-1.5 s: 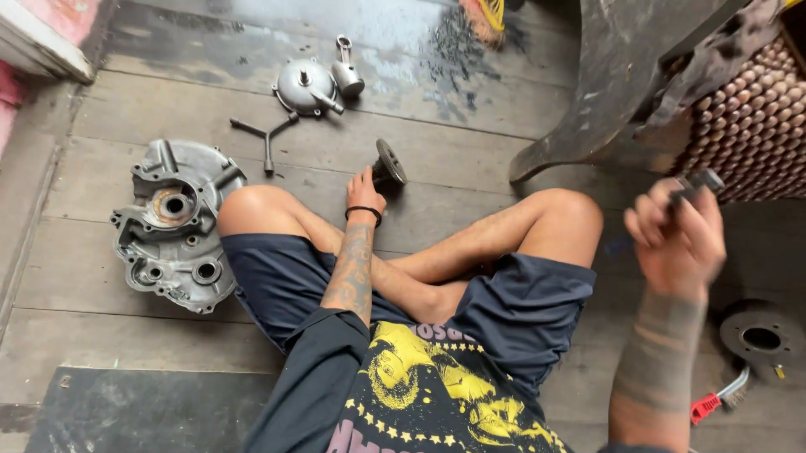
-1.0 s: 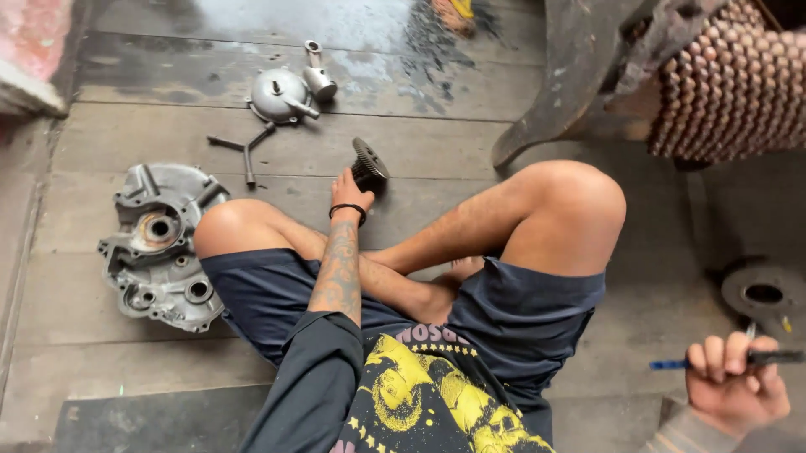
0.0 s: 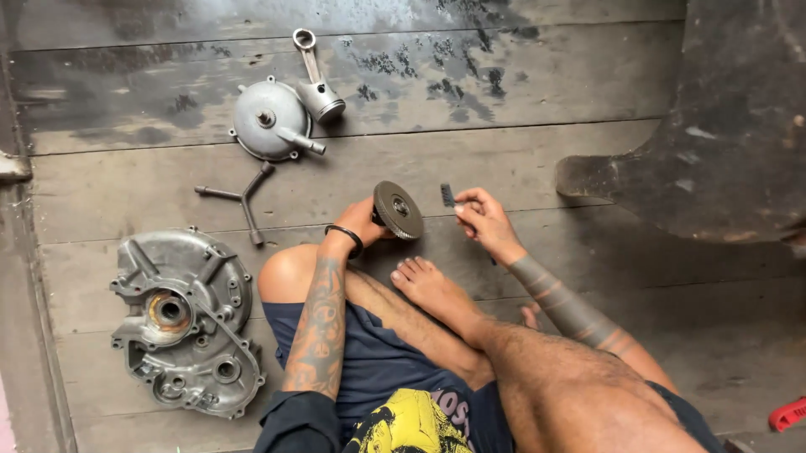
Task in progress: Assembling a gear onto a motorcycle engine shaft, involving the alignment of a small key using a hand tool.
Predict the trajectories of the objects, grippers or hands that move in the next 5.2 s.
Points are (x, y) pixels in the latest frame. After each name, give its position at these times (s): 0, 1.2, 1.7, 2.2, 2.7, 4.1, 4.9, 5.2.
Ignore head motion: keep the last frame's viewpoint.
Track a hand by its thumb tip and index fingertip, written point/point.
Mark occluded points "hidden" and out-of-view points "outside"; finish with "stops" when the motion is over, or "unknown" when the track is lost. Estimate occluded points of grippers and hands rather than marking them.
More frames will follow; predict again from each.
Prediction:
dark steel cluster gear: (395, 210) (412, 211) (409, 210) (409, 215) (415, 210) stops
small blue-handled brush: (458, 211) (446, 224) (443, 240) (448, 223) (446, 211) (425, 189) (426, 213) (438, 227)
left hand: (396, 233)/(388, 209) (409, 234)/(401, 211) (407, 233)/(400, 214) (405, 241)/(399, 220) (411, 234)/(403, 214) (410, 226)/(401, 210) stops
right hand: (459, 210)/(458, 199) (447, 228)/(441, 218) (443, 243)/(438, 231) (446, 226)/(442, 219) (446, 216)/(442, 208) (425, 194)/(418, 188) (424, 216)/(419, 206) (437, 232)/(432, 224)

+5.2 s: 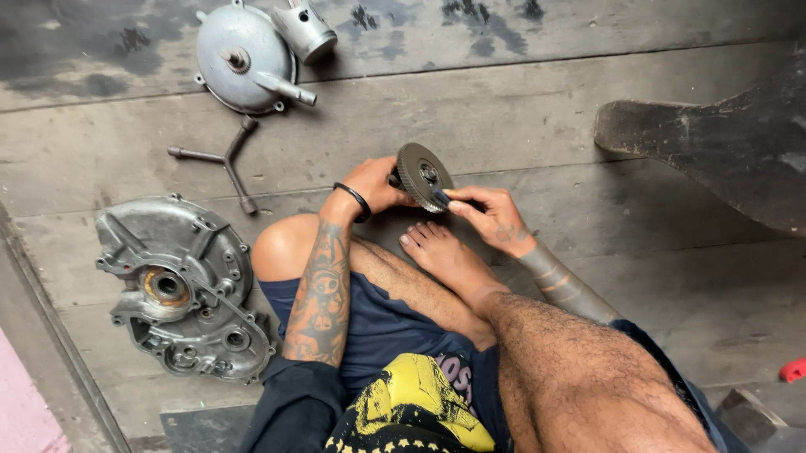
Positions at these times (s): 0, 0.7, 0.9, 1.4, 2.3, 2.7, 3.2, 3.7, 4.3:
small blue-handled brush: (453, 200) (460, 182) (463, 195) (458, 191) (454, 157) (469, 161) (462, 200) (458, 189) (464, 185)
right hand: (452, 205)/(447, 196) (412, 241)/(410, 235) (410, 244)/(410, 237) (457, 199)/(454, 185) (453, 162)/(449, 154) (470, 166)/(466, 158) (461, 205)/(455, 198) (406, 230)/(412, 226) (465, 191)/(461, 184)

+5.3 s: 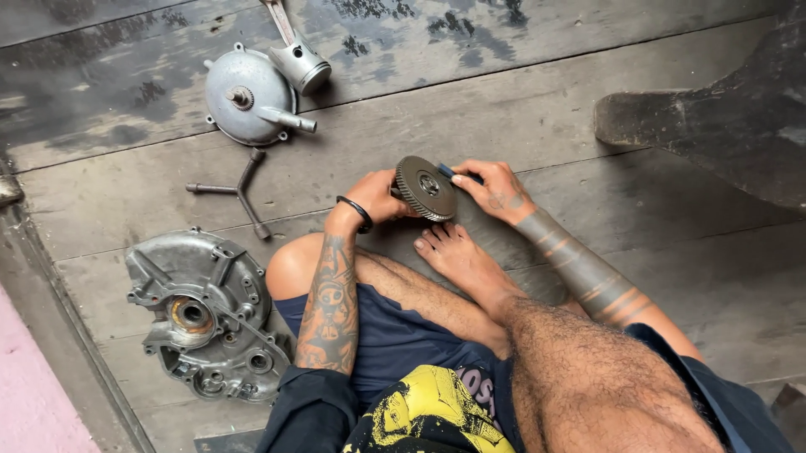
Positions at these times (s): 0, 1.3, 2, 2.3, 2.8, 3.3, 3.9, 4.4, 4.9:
small blue-handled brush: (457, 175) (433, 161) (421, 167) (431, 187) (448, 198) (461, 201) (458, 187) (447, 166) (427, 165)
right hand: (459, 180)/(454, 177) (433, 165)/(428, 161) (423, 173)/(416, 169) (433, 193)/(427, 188) (448, 204)/(442, 198) (439, 237)/(434, 229) (460, 195)/(456, 187) (449, 175)/(445, 168) (424, 171)/(418, 163)

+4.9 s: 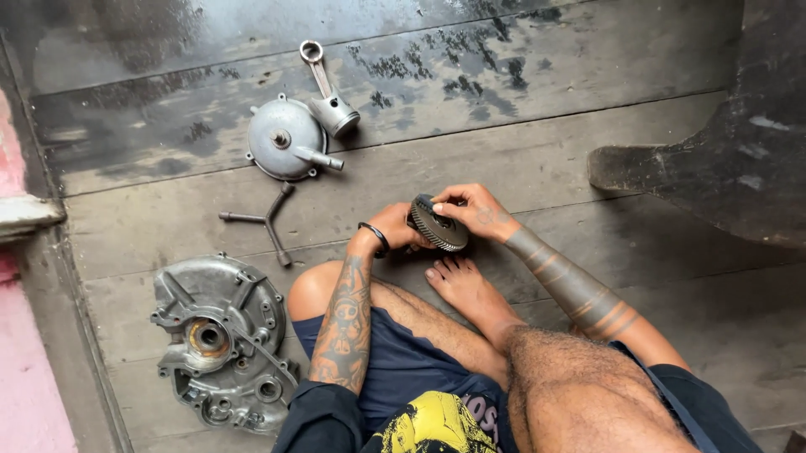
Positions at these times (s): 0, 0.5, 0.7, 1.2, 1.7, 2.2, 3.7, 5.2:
small blue-handled brush: (441, 205) (436, 217) (438, 216) (441, 222) (460, 234) (449, 228) (466, 236) (473, 227)
right hand: (438, 210)/(433, 204) (437, 223)/(432, 216) (440, 223)/(434, 218) (442, 228)/(436, 222) (459, 239)/(456, 233) (450, 234)/(445, 225) (467, 243)/(463, 236) (476, 233)/(470, 227)

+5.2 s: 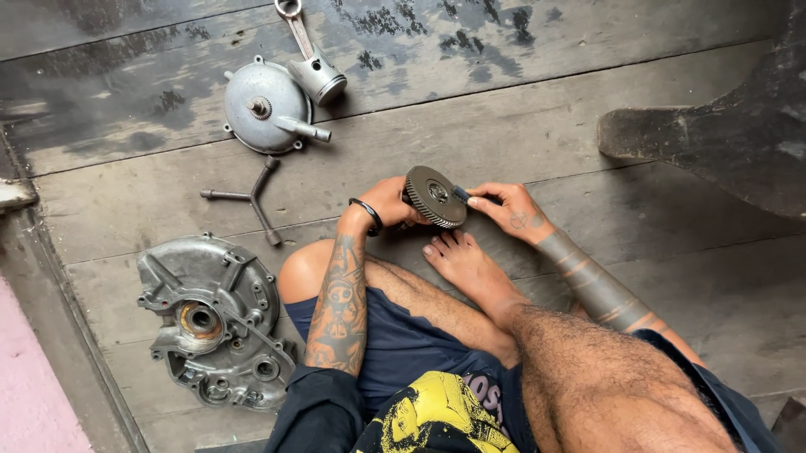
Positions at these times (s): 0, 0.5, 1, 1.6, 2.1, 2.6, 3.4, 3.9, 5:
small blue-handled brush: (471, 198) (456, 176) (433, 194) (467, 189) (436, 187) (469, 191) (465, 210) (445, 169) (435, 171)
right hand: (473, 204)/(467, 197) (459, 179)/(452, 179) (436, 197)/(427, 196) (473, 192)/(466, 192) (437, 190)/(430, 190) (474, 194)/(466, 193) (467, 212)/(458, 209) (448, 174)/(441, 171) (439, 177)/(429, 173)

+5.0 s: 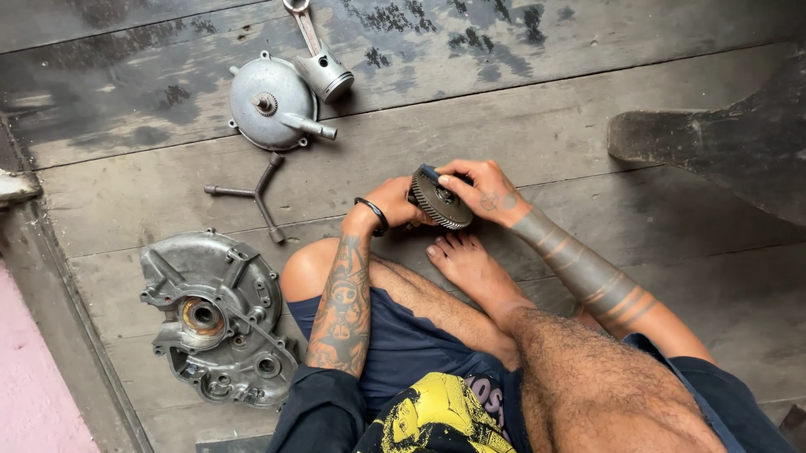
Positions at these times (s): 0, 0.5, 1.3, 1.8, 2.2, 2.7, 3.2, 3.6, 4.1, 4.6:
small blue-handled brush: (442, 175) (470, 191) (479, 199) (452, 207) (471, 187) (475, 222) (446, 179) (489, 216) (471, 219) (473, 215)
right hand: (446, 181)/(436, 177) (474, 196)/(468, 194) (448, 258)/(437, 245) (452, 211)/(443, 206) (430, 250)/(434, 250) (478, 227)/(470, 221) (446, 184)/(438, 178) (433, 248)/(436, 249) (454, 237)/(454, 209) (462, 229)/(460, 218)

